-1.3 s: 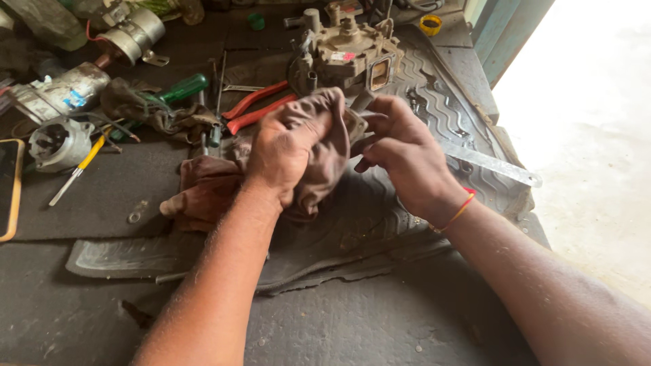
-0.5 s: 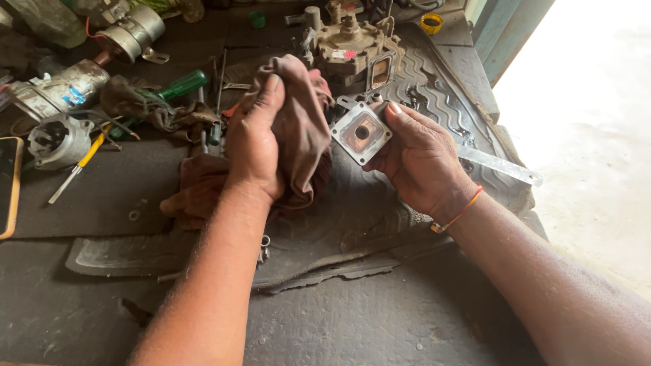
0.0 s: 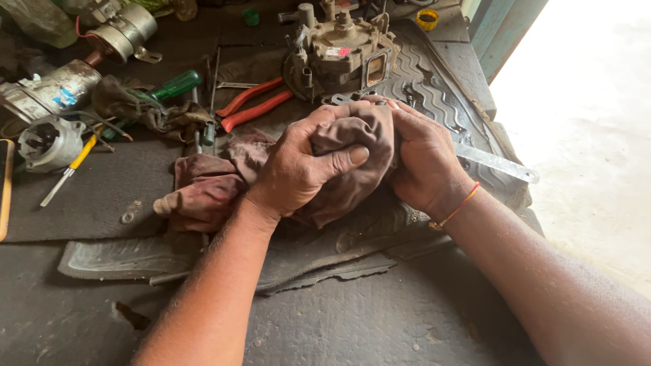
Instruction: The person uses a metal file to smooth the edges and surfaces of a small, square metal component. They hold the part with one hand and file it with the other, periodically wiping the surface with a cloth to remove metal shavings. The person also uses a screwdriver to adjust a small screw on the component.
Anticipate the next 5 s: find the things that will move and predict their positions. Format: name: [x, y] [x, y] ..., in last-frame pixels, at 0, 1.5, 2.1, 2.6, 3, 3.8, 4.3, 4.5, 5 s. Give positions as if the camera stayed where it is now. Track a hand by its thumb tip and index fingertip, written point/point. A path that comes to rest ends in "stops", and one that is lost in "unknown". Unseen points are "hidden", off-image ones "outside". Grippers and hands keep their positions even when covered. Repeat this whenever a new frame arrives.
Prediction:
dirty reddish-brown cloth rag: [331, 173] [302, 136] [306, 138] [331, 169] [323, 164] [268, 134] [241, 135] [246, 164] [214, 151]
small square metal component with tube: [380, 106] [371, 128] [368, 134] [377, 111] [371, 111] [346, 130] [346, 130] [350, 129] [352, 172]
left hand: [365, 155]/[370, 118] [287, 84]/[295, 89] [280, 84]/[287, 88] [362, 141]/[353, 111] [345, 131]/[339, 113] [237, 78]/[244, 73] [199, 71]/[172, 66] [221, 83]/[182, 69] [325, 136]/[321, 125]
right hand: [389, 101]/[364, 106] [395, 104]/[383, 94] [400, 120]/[403, 95] [380, 111]/[379, 83] [374, 112]/[367, 92] [367, 118]/[348, 106] [370, 119]/[358, 110] [371, 121]/[358, 109] [358, 151]/[347, 145]

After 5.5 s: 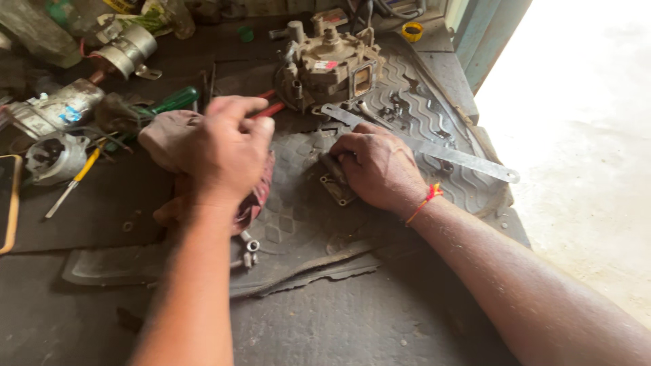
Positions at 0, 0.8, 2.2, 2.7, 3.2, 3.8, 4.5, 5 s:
yellow-handled metal file: [78, 178] [76, 172] [424, 93] [410, 107] [385, 116] [386, 123] stops
left hand: [266, 119]/[263, 104] [74, 196]/[63, 201] [356, 216]/[319, 145] [341, 202]/[332, 134] [344, 201]/[332, 161] stops
right hand: [344, 157]/[334, 155] [343, 153]/[333, 152] [385, 112]/[383, 113] [368, 150]/[371, 142] [358, 150]/[362, 143] [357, 155]/[361, 147] [359, 153]/[366, 148] [354, 156]/[357, 152]

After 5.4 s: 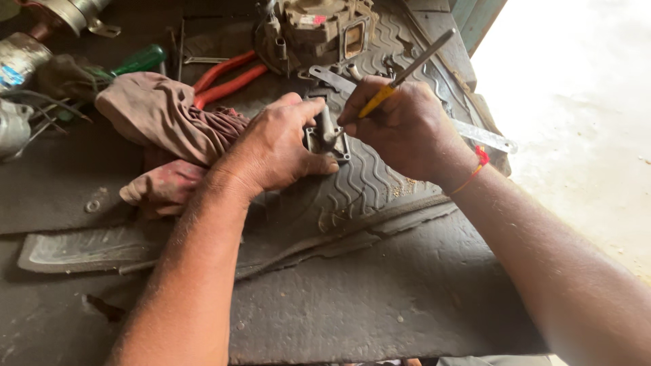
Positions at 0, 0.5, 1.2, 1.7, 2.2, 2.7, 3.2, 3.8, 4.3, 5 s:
yellow-handled metal file: [389, 90] [399, 96] [413, 90] [413, 93] [412, 99] [401, 90] [396, 96] [382, 85] [385, 85] [376, 86]
left hand: [332, 172]/[322, 128] [330, 173]/[323, 116] [329, 174]/[324, 104] [330, 173]/[325, 101] [327, 175]/[321, 104] [330, 174]/[324, 106] [333, 169]/[323, 118] [335, 172]/[325, 118] [333, 173]/[325, 115] [330, 170]/[322, 126]
right hand: [348, 127]/[349, 124] [349, 130]/[351, 129] [362, 137]/[360, 129] [370, 141]/[365, 135] [355, 139]/[355, 133] [353, 127]/[357, 122] [348, 126]/[354, 121] [339, 122]/[347, 117] [341, 123]/[347, 116] [340, 125]/[346, 121]

